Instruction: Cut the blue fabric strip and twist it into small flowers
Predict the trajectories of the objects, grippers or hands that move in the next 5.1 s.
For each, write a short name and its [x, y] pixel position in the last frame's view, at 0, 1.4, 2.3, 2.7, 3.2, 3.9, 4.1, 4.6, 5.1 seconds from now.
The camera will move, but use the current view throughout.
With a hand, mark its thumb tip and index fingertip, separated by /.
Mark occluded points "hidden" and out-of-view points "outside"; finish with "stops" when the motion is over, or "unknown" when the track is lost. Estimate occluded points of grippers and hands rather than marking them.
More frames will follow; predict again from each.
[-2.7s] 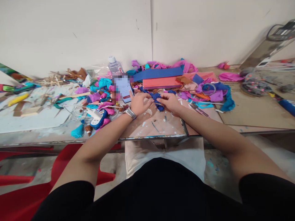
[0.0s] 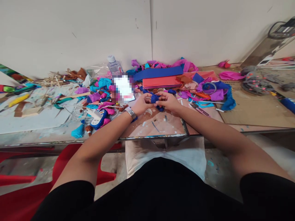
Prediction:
left hand: [158, 107]/[153, 99] [158, 106]/[155, 97] [154, 106]/[155, 96] [156, 103]/[154, 100] [157, 102]/[154, 102] stops
right hand: [155, 104]/[155, 97] [154, 104]/[155, 103] [154, 105]/[154, 103] [154, 101]/[157, 100] [156, 100]/[157, 99] [156, 101]/[156, 100] stops

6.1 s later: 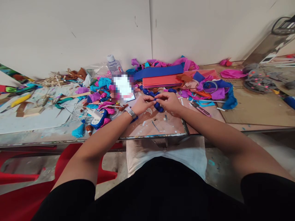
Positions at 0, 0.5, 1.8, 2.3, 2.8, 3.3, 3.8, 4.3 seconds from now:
left hand: [158, 102]/[155, 104] [156, 100]/[155, 102] [157, 102]/[156, 100] [158, 102]/[156, 101] [158, 101]/[155, 102] [156, 99]/[152, 98] [156, 98]/[152, 99] [155, 98]/[151, 95]

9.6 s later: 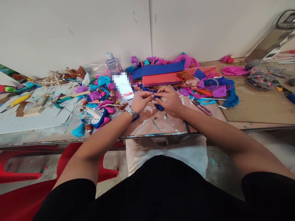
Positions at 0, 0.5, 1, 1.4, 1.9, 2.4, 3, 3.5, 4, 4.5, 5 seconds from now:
left hand: [156, 96]/[154, 95] [155, 95]/[152, 95] [155, 94]/[151, 94] [155, 94]/[152, 95] [156, 95]/[153, 94] [156, 96]/[153, 95] [157, 98]/[154, 97] [157, 98]/[153, 97] [157, 97]/[156, 100] [158, 100]/[157, 103] [156, 98]/[155, 100]

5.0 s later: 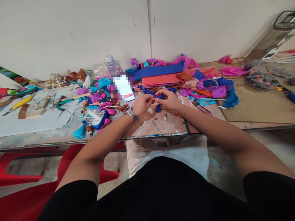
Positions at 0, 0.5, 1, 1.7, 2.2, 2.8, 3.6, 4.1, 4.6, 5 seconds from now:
left hand: [155, 99]/[155, 101] [154, 97]/[155, 99] [156, 97]/[155, 98] [150, 96]/[150, 95] [153, 97]/[154, 98] [155, 98]/[154, 99] [157, 98]/[155, 100] [156, 100]/[156, 96] [158, 101]/[160, 95] [156, 98]/[155, 92]

